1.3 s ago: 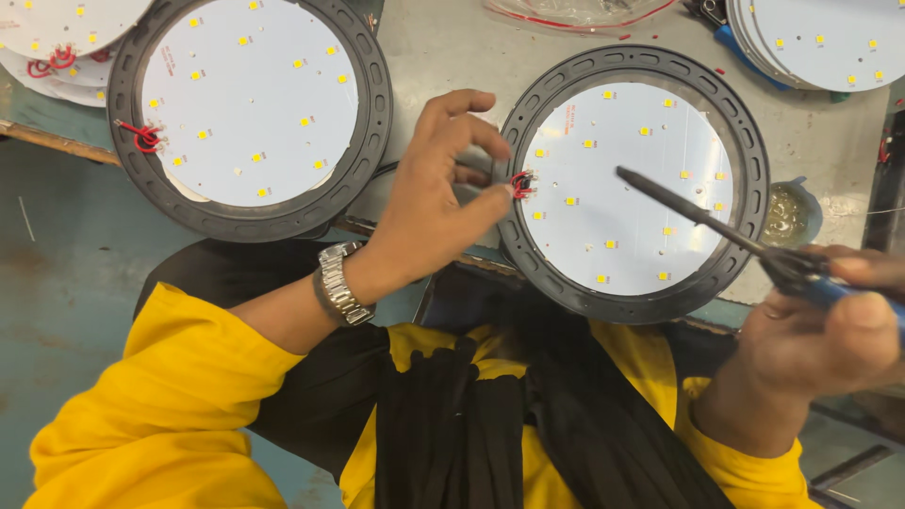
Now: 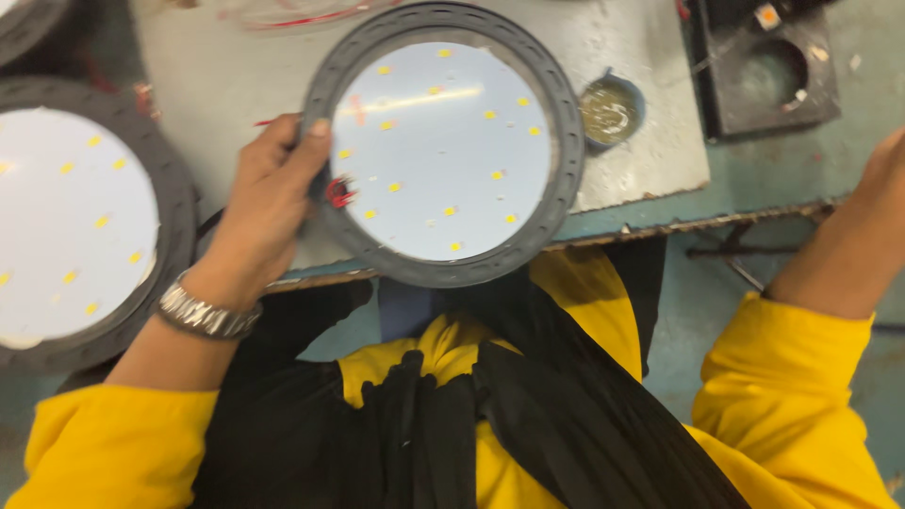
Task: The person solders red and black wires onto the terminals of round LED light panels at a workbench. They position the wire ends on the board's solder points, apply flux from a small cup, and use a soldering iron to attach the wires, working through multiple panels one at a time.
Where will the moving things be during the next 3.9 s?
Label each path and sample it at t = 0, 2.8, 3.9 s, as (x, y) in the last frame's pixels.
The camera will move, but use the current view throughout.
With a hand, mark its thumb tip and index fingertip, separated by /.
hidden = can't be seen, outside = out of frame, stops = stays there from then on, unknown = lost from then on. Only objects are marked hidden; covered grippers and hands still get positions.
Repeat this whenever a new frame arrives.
left hand: (321, 127)/(337, 137) (438, 173)/(440, 140) (408, 220)/(415, 189)
right hand: outside outside/(899, 245) (721, 203)/(731, 181)

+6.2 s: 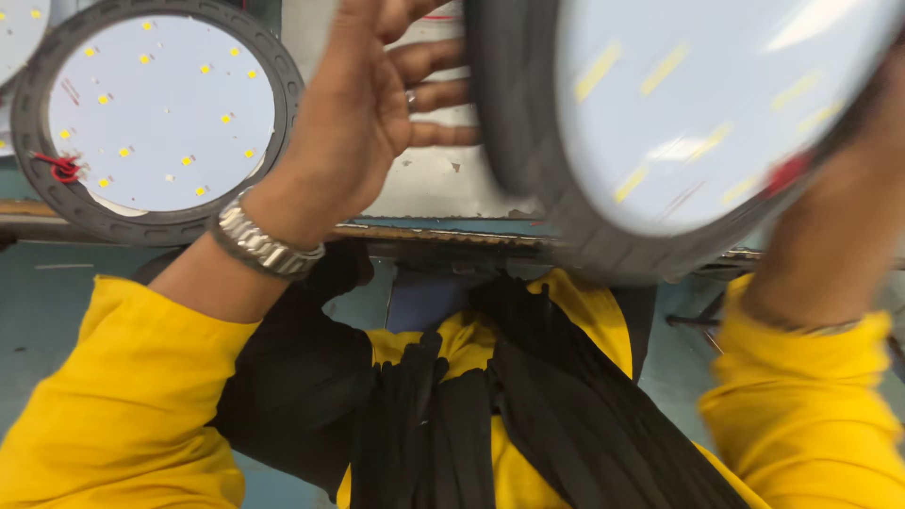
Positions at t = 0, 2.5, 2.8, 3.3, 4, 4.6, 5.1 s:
blue-handled wire cutters: hidden hidden hidden hidden (724, 121) (645, 270) (590, 266)
left hand: outside (354, 53)/(383, 42) (452, 185)/(445, 172) (110, 286)/(113, 285) (139, 230)/(151, 238) (498, 293)/(464, 225) (522, 303)/(494, 233)

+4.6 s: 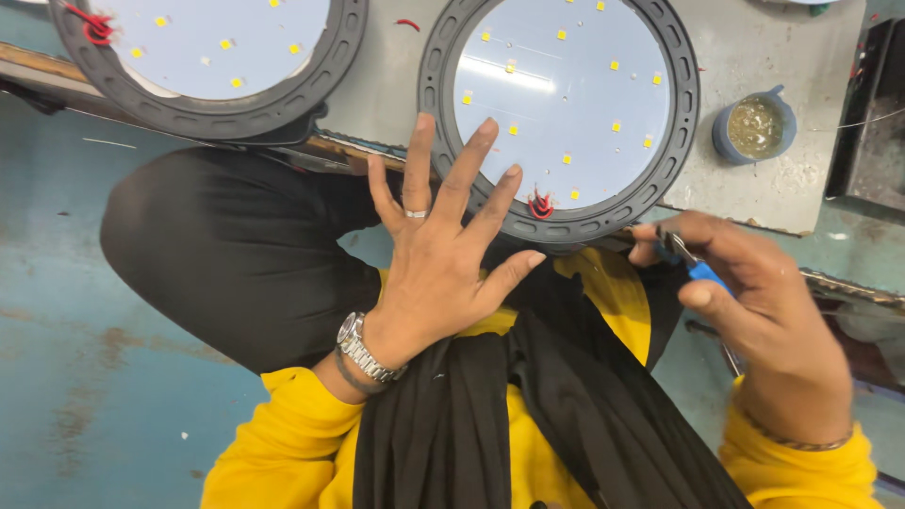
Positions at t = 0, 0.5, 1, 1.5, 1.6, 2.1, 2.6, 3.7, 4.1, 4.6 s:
blue-handled wire cutters: (696, 269) (634, 251) (621, 272) (601, 294) (606, 299) (618, 303) (619, 302) (613, 304) (626, 307) (619, 293)
left hand: (528, 258)/(509, 178) (550, 274)/(538, 194) (564, 268)/(545, 201) (569, 299)/(558, 223) (569, 301)/(564, 227) (573, 300)/(570, 229) (567, 297)/(571, 231) (569, 301)/(569, 226) stops
right hand: (680, 286)/(651, 235) (655, 266)/(607, 232) (642, 268)/(594, 245) (623, 286)/(580, 283) (627, 292)/(586, 289) (643, 280)/(603, 294) (639, 275)/(605, 306) (633, 280)/(598, 300) (650, 281)/(600, 279) (634, 271)/(603, 284)

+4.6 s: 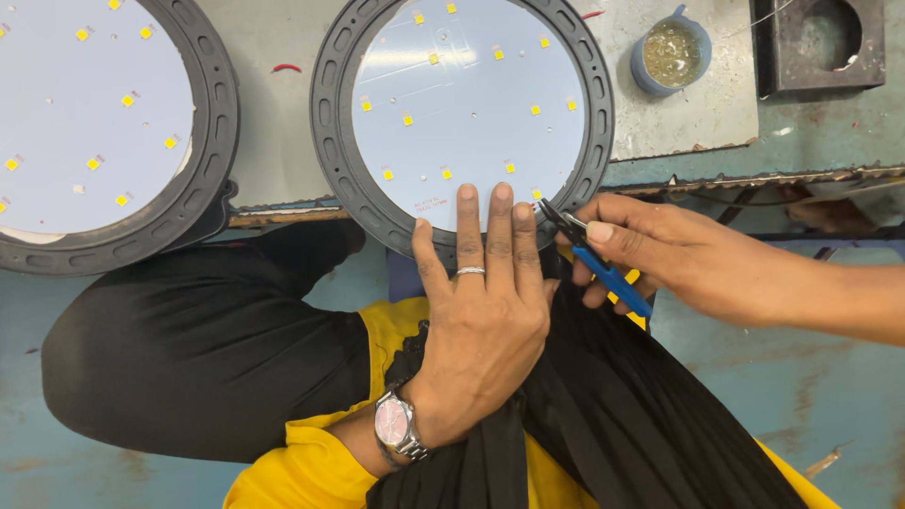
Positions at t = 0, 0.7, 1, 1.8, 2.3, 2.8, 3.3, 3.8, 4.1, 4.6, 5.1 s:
round LED panel in dark housing: (462, 116) (462, 116) (462, 116) (462, 116) (462, 116) (462, 116) (462, 116) (462, 116) (462, 116) (462, 116) (386, 125)
blue-handled wire cutters: (590, 253) (592, 251) (588, 249) (639, 215) (673, 209) (655, 218) (666, 219) (661, 222) (665, 225) (671, 232) (549, 172)
left hand: (548, 283)/(516, 210) (548, 281)/(517, 208) (546, 287)/(516, 212) (647, 274)/(623, 144) (501, 196)/(492, 204) (512, 210)/(505, 200) (587, 259)/(568, 246) (521, 191)/(507, 193) (534, 190)/(525, 188) (467, 166)/(459, 124) (263, 68)/(241, 50)
right hand: (596, 229)/(572, 248) (595, 222)/(573, 242) (599, 222)/(571, 246) (653, 204)/(608, 175) (677, 206)/(645, 175) (654, 216)/(626, 187) (661, 220)/(637, 189) (656, 224)/(633, 193) unknown

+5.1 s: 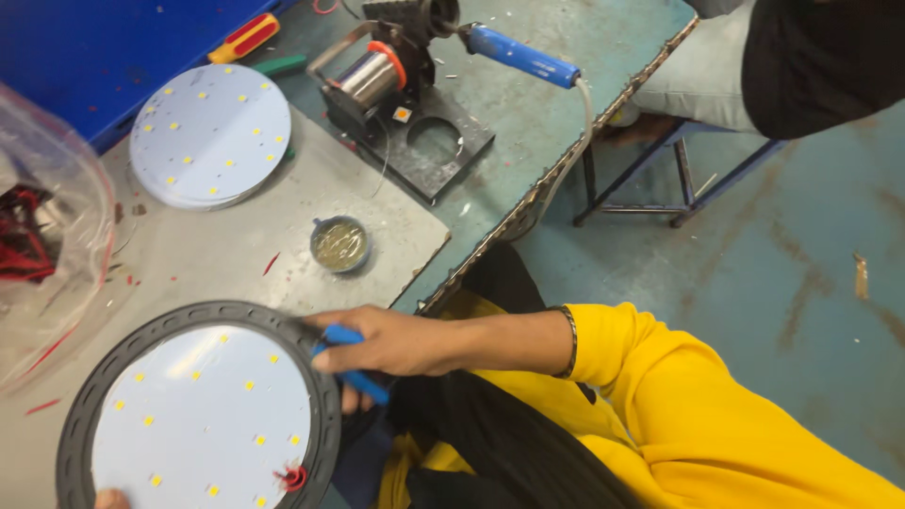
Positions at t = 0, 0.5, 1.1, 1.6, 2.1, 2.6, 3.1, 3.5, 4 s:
round LED panel in dark housing: (201, 428) (89, 469) (267, 301) (253, 355) stops
blue-handled wire cutters: (344, 356) (391, 280) (408, 375) (485, 302) (439, 240) (217, 189) (162, 264) (168, 254) (168, 254)
left hand: (77, 471)/(63, 462) outside (128, 274)/(139, 274) outside/(142, 506) outside/(165, 506) outside outside outside outside
right hand: (320, 364)/(304, 351) (335, 322)/(324, 280) (394, 422)/(358, 381) (496, 348)/(418, 319) (415, 253)/(376, 226) (201, 263)/(187, 232) (167, 318)/(121, 292) (172, 479)/(132, 495) (217, 460)/(168, 504)

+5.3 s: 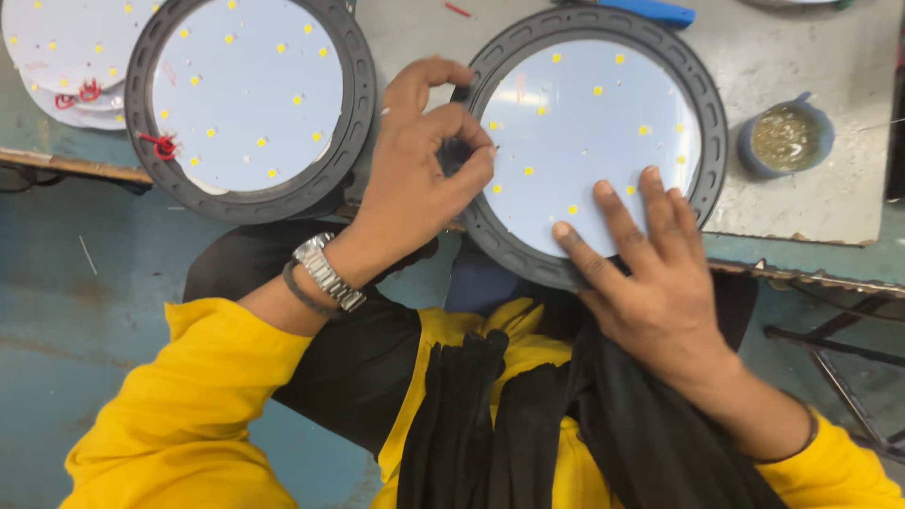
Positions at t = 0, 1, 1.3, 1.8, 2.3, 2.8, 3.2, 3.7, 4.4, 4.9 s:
left hand: (486, 159)/(476, 155) (479, 167)/(465, 171) (467, 166)/(455, 172) (457, 165)/(447, 169) (468, 160)/(462, 154) (471, 157)/(465, 148) (468, 154)/(463, 148) (468, 161)/(453, 155) (463, 150)/(452, 150) (503, 161)/(495, 154)
right hand: (587, 285)/(560, 229) (568, 290)/(549, 235) (563, 288)/(542, 237) (556, 287)/(537, 233) (555, 289)/(539, 235) (587, 260)/(584, 207) (498, 159)/(497, 136) unknown

